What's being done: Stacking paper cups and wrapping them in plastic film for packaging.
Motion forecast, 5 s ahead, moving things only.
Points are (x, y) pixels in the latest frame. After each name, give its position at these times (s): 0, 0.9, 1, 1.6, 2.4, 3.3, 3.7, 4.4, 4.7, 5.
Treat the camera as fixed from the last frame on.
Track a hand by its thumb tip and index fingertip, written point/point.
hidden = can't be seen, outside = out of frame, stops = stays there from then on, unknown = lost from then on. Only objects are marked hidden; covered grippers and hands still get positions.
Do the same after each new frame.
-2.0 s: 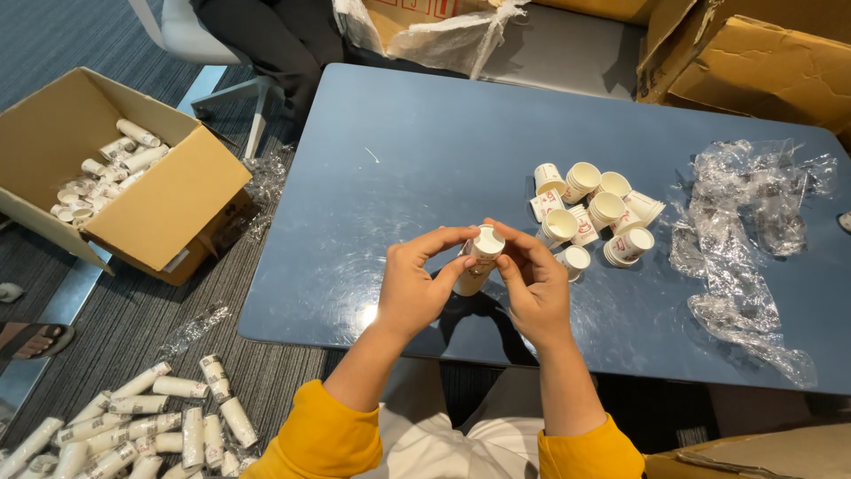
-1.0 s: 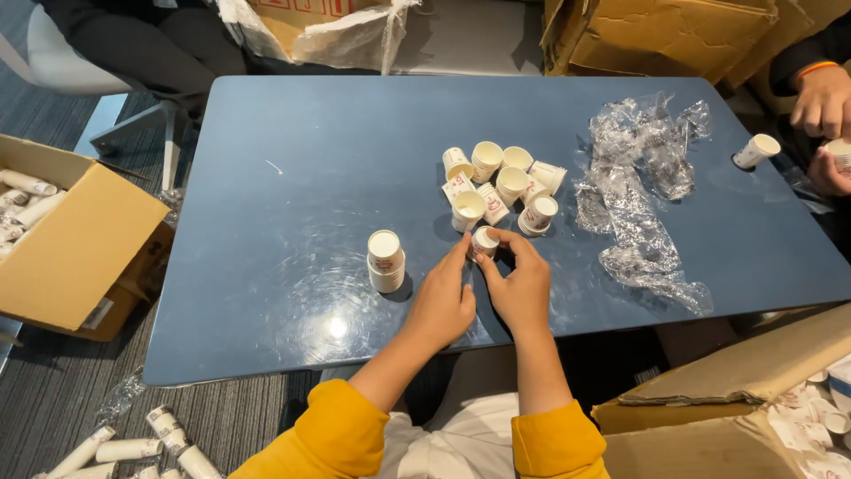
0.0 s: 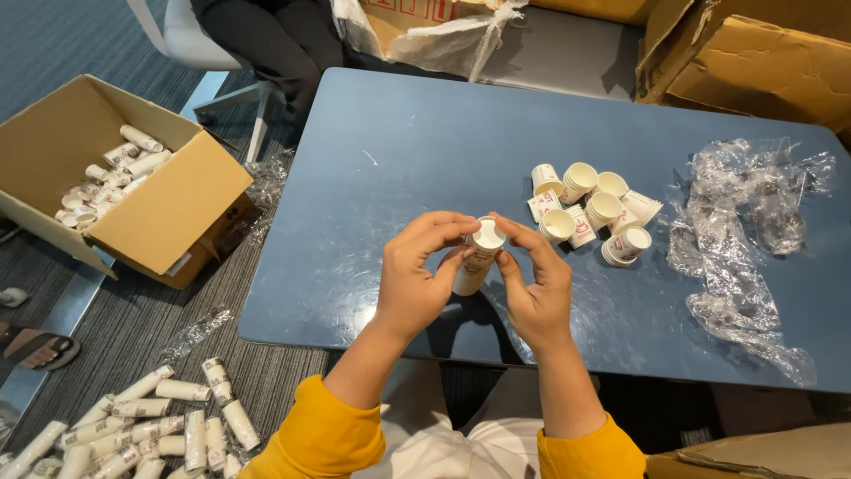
white paper cup with red print: (485, 241) (468, 256) (470, 255) (466, 248) (466, 248) (466, 248) (466, 248) (466, 248) hidden hidden
white paper cup with red print: (630, 243) (630, 243) (630, 243) (630, 243) (602, 261) (643, 265) (631, 277) (503, 234) (485, 239) (483, 238)
left hand: (466, 248)/(474, 223) (455, 269)/(466, 245) (455, 271)/(467, 244) (602, 293)/(605, 249) (595, 288)/(591, 249) (625, 299)/(612, 294) (623, 296)/(626, 272) (485, 262)/(500, 232) (458, 255)/(472, 223) (458, 257)/(473, 227)
right hand: (495, 252)/(499, 222) (479, 278)/(483, 236) (477, 284)/(488, 235) (622, 256)/(645, 240) (595, 269)/(616, 251) (652, 275)/(666, 256) (638, 285)/(650, 262) (509, 261)/(533, 213) (488, 258)/(500, 213) (489, 256)/(497, 217)

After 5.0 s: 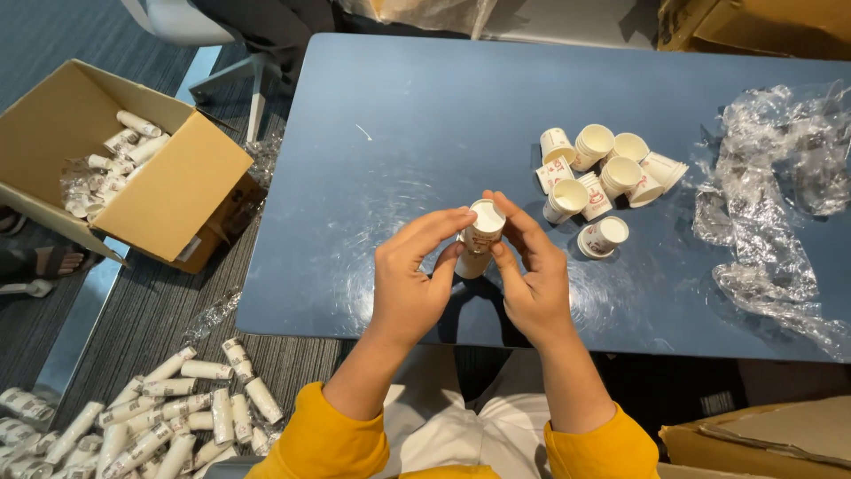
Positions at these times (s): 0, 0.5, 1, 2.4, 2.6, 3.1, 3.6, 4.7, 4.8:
white paper cup with red print: (484, 224) (471, 231) (466, 222) (466, 222) (466, 222) hidden hidden hidden hidden
white paper cup with red print: (605, 237) (605, 237) (605, 237) (577, 259) (518, 246) (490, 211) (481, 216) (477, 227) (473, 227)
left hand: (456, 248)/(470, 216) (453, 249)/(462, 224) (581, 269)/(584, 220) (549, 271)/(564, 253) (486, 263)/(504, 247) (454, 239)/(461, 215) (451, 240)/(459, 205) (458, 249)/(465, 213) (459, 251)/(463, 216)
right hand: (490, 244)/(498, 200) (485, 250)/(486, 206) (604, 236)/(661, 204) (591, 273)/(584, 240) (533, 263)/(532, 226) (501, 231)/(507, 190) (482, 242)/(492, 203) (478, 251)/(486, 213) (477, 252)/(484, 215)

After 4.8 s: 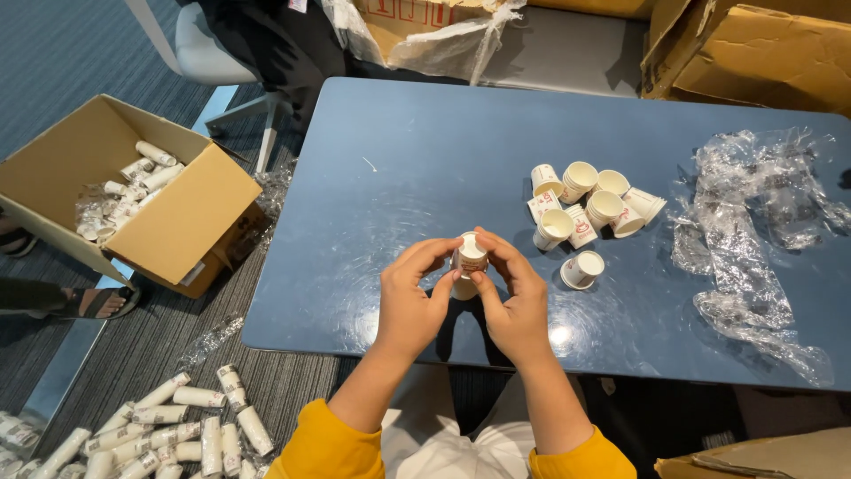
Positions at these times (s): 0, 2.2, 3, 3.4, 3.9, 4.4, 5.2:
white paper cup with red print: (582, 269) (592, 259) (612, 259) (630, 267) (577, 267) (480, 240) (471, 252)
left hand: (457, 272)/(461, 240) (404, 432)/(404, 417) (598, 287)/(586, 251) (588, 286)/(571, 247) (550, 286)/(556, 252) (454, 258)/(462, 225) (450, 270)/(465, 239)
right hand: (474, 274)/(480, 241) (584, 267)/(613, 239) (606, 270)/(630, 242) (632, 280)/(657, 254) (581, 285)/(601, 254) (486, 257)/(494, 214) (483, 272)/(479, 238)

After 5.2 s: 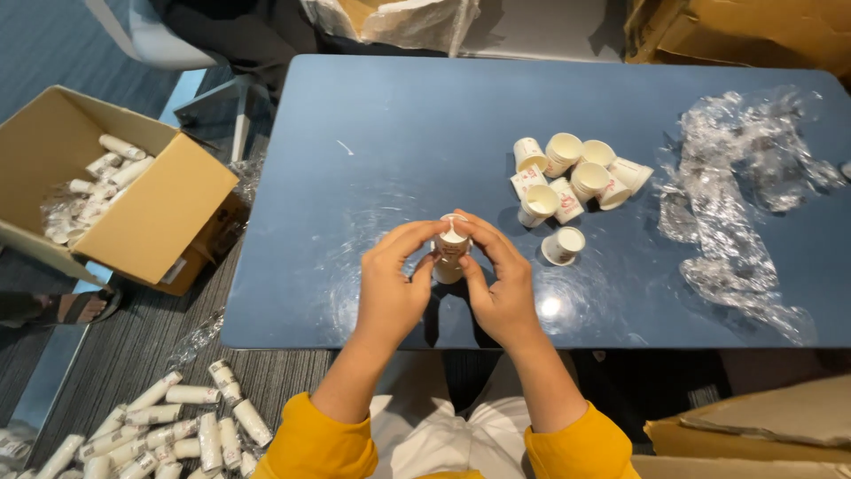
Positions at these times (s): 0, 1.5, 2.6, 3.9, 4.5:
white paper cup with red print: (564, 245) (451, 224) (445, 231) stops
white paper cup with red print: (539, 204) (539, 204) (528, 204) (592, 209) (574, 250)
left hand: (431, 257)/(444, 224) (431, 240)/(432, 202) (522, 257)/(512, 202) (549, 229)/(540, 195) (571, 261)/(571, 218)
right hand: (465, 257)/(458, 222) (460, 239)/(464, 198) (534, 229)/(545, 200) (596, 226)/(596, 222) (577, 274)/(575, 264)

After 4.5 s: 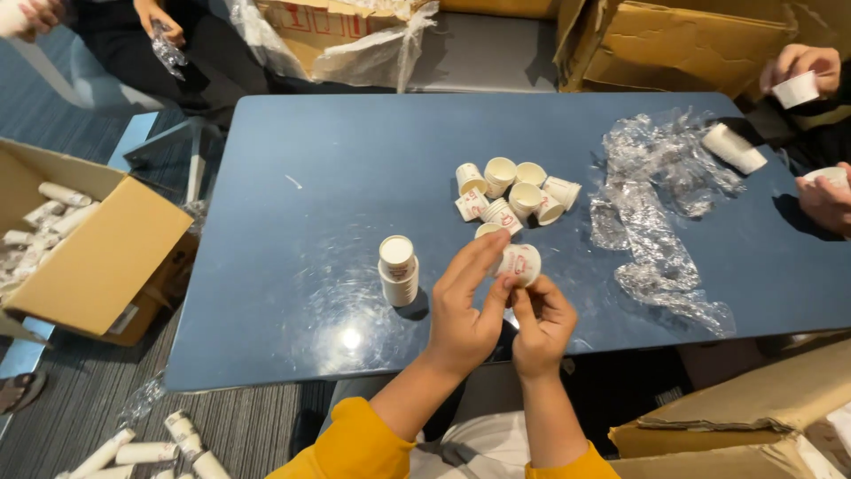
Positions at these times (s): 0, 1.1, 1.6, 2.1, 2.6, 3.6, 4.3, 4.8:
white paper cup with red print: (519, 265) (389, 255) (394, 256) (402, 251) (402, 251) (402, 251) hidden hidden
white paper cup with red print: (488, 233) (488, 233) (488, 233) (492, 244) (506, 252) (520, 252) (396, 238) (398, 255)
left hand: (508, 276)/(505, 236) (383, 262)/(399, 231) (381, 271)/(392, 234) (487, 288)/(471, 237) (503, 271)/(505, 232) (512, 275)/(509, 234) (375, 250)/(378, 208) (384, 263)/(388, 242)
right hand: (524, 288)/(523, 278) (405, 271)/(411, 244) (412, 278)/(419, 250) (497, 257)/(500, 249) (511, 266)/(512, 257) (524, 271)/(535, 254) (408, 258)/(415, 225) (414, 271)/(411, 236)

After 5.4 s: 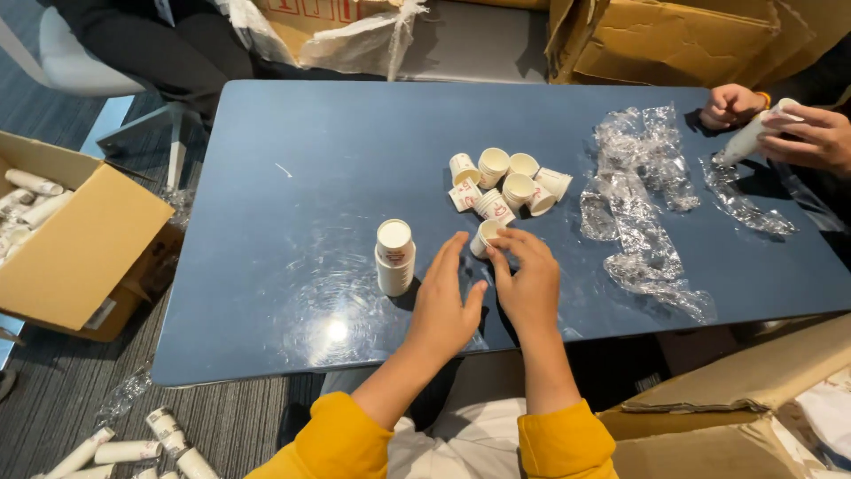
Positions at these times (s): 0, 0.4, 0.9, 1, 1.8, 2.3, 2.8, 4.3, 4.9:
white paper cup with red print: (488, 238) (494, 249) (526, 232) (504, 239) (386, 229) (388, 248) (380, 233) stops
clear plastic film sleeve: (658, 286) (658, 286) (658, 286) (658, 286) (658, 286) (658, 286) (658, 286) (676, 215) (710, 153)
left hand: (480, 281)/(465, 235) (495, 264)/(501, 226) (489, 262)/(484, 205) (496, 266)/(492, 213) (383, 240)/(383, 211) (389, 266)/(388, 235) (389, 298)/(347, 229) (369, 276)/(339, 232) (356, 285)/(324, 247)
right hand: (493, 250)/(495, 242) (500, 259)/(499, 249) (544, 241)/(538, 236) (530, 253)/(520, 247) (401, 248)/(409, 219) (406, 265)/(408, 232) (465, 315)/(470, 287) (666, 208)/(696, 198) (698, 222)/(699, 223)

